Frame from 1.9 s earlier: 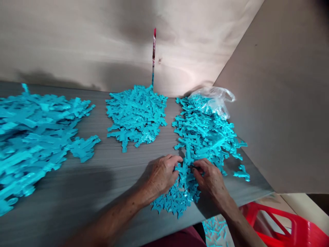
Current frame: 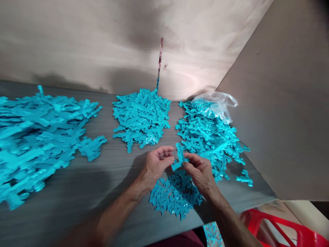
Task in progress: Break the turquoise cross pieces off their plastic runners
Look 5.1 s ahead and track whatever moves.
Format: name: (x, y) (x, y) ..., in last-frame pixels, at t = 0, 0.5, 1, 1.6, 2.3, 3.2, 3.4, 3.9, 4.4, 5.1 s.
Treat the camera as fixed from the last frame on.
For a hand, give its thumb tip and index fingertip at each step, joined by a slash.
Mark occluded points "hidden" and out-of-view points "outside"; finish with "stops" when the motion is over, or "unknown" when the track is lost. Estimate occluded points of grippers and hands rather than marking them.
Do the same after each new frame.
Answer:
turquoise cross-shaped plastic piece: (179, 156) (174, 159) (167, 149) (169, 150) (172, 150) (173, 152) (174, 153) (173, 156) (172, 158) (173, 159)
left hand: (176, 159)/(175, 150) (173, 157)/(169, 152) (165, 149)/(163, 143) (165, 151)/(165, 145) (167, 153)/(166, 147) (169, 154)/(169, 149) (170, 155)/(170, 150) (172, 158)/(171, 154) (175, 161)/(174, 156) (175, 163)/(175, 157)
right hand: (183, 164)/(178, 158) (183, 160)/(180, 153) (185, 178)/(178, 175) (183, 178)/(181, 184) (185, 169)/(185, 164) (185, 165)/(184, 163) (185, 165)/(184, 164) (184, 161)/(177, 161) (180, 161)/(176, 161) (181, 163)/(179, 161)

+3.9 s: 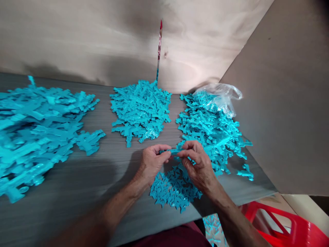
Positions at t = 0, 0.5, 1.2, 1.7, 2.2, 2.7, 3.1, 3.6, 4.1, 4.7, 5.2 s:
turquoise cross-shaped plastic piece: (173, 151) (172, 153) (173, 154) (176, 155) (184, 156) (184, 156) (179, 158) (177, 156) (177, 154) (174, 155) (172, 149)
left hand: (172, 153)/(171, 149) (175, 156)/(174, 150) (175, 158)/(176, 151) (174, 158)/(178, 154) (178, 162)/(181, 159) (179, 162)/(182, 161) (177, 161)/(180, 159) (175, 160)/(176, 157) (176, 159)/(176, 153) (168, 159)/(173, 154) (169, 153)/(168, 148)
right hand: (185, 156)/(177, 156) (180, 156)/(176, 156) (182, 158)/(179, 156) (183, 160)/(179, 159) (184, 166)/(181, 165) (185, 165)/(182, 166) (184, 162)/(183, 163) (181, 160)/(190, 154) (181, 157)/(183, 149) (176, 158)/(176, 150) (174, 157)/(177, 144)

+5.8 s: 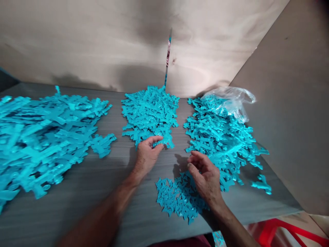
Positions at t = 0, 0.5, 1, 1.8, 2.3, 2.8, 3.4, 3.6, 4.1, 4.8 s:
turquoise cross-shaped plastic piece: (166, 140) (164, 133) stops
turquoise cross-shaped plastic piece: hidden hidden hidden hidden hidden hidden hidden hidden (202, 169) (192, 164)
small turquoise plastic clip: hidden hidden hidden hidden hidden (200, 170) (192, 168) (197, 167) (211, 168) (198, 170)
left hand: (164, 144)/(162, 138) (162, 148)/(167, 143) (179, 176)/(179, 174) (184, 176)/(183, 175) (183, 175)/(182, 178) (185, 171)/(189, 172) (186, 166)/(188, 164) (189, 170)/(191, 165) (189, 173)/(190, 171) (185, 174)/(188, 156)
right hand: (191, 164)/(191, 153) (190, 198)/(186, 191) (197, 184)/(194, 182) (197, 177)/(196, 170) (199, 177)/(196, 168) (201, 172)/(198, 168) (194, 170)/(194, 174) (199, 169)/(200, 173) (213, 171)/(214, 171) (201, 172)/(200, 172)

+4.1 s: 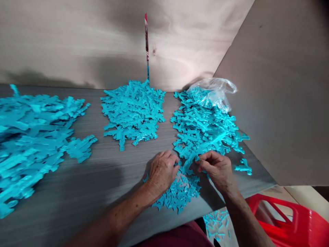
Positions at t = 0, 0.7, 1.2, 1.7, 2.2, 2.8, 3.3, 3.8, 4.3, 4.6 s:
turquoise cross-shaped plastic piece: (189, 161) (178, 158) (174, 164) (172, 160) (172, 163) (171, 163) (171, 166) (170, 167) (168, 162) (168, 162)
small turquoise plastic clip: (197, 159) (184, 163) hidden hidden hidden hidden hidden hidden hidden hidden
left hand: (177, 167)/(177, 165) (172, 169)/(175, 151) (176, 155)/(180, 159) (176, 162)/(177, 155) (174, 166)/(179, 158) (173, 165)/(178, 159) (177, 166)/(180, 163) (175, 166)/(179, 164) (172, 163)/(174, 159) (172, 164)/(174, 158)
right hand: (199, 162)/(200, 162) (187, 165)/(186, 165) (184, 166)/(181, 167) (182, 163)/(182, 165) (184, 163)/(182, 164) (183, 164)/(182, 164) (184, 168)/(184, 167) (184, 168)/(181, 167) (179, 162)/(179, 161) (179, 161)/(179, 159)

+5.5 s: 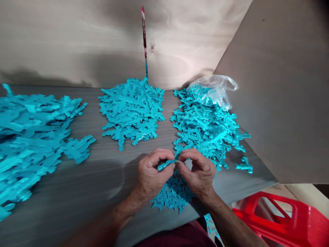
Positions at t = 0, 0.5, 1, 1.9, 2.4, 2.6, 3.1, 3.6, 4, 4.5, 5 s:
turquoise cross-shaped plastic piece: (168, 163) (171, 159) (172, 159) (172, 161) (173, 160) (173, 159) (172, 161) (166, 152) (149, 131) stops
left hand: (173, 163)/(174, 161) (172, 164)/(174, 158) (171, 165)/(175, 158) (170, 166)/(174, 160) (173, 165)/(174, 158) (173, 164)/(174, 157) (171, 164)/(174, 158) (165, 154)/(164, 150) (151, 140)/(143, 129) (151, 142)/(144, 133) (165, 154)/(166, 151)
right hand: (180, 161)/(180, 160) (179, 162)/(182, 154) (181, 162)/(183, 155) (180, 164)/(181, 158) (181, 161)/(182, 154) (180, 161)/(182, 154) (179, 162)/(180, 156) (187, 158)/(188, 155) (188, 164)/(186, 162) (192, 169)/(187, 165) (188, 162)/(184, 152)

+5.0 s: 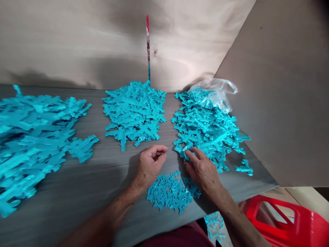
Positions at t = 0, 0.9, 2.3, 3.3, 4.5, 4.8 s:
turquoise cross-shaped plastic piece: (181, 150) (184, 157) (165, 155) (163, 152) (169, 161) (170, 160)
left hand: (167, 154)/(167, 151) (168, 159)/(171, 156) (168, 153)/(165, 157) (164, 157)/(166, 150) (174, 162)/(177, 162) (172, 162)/(175, 164)
right hand: (189, 163)/(185, 153) (191, 164)/(185, 160) (167, 185)/(166, 184) (180, 162)/(181, 166) (181, 167)/(175, 169) (180, 165)/(177, 162)

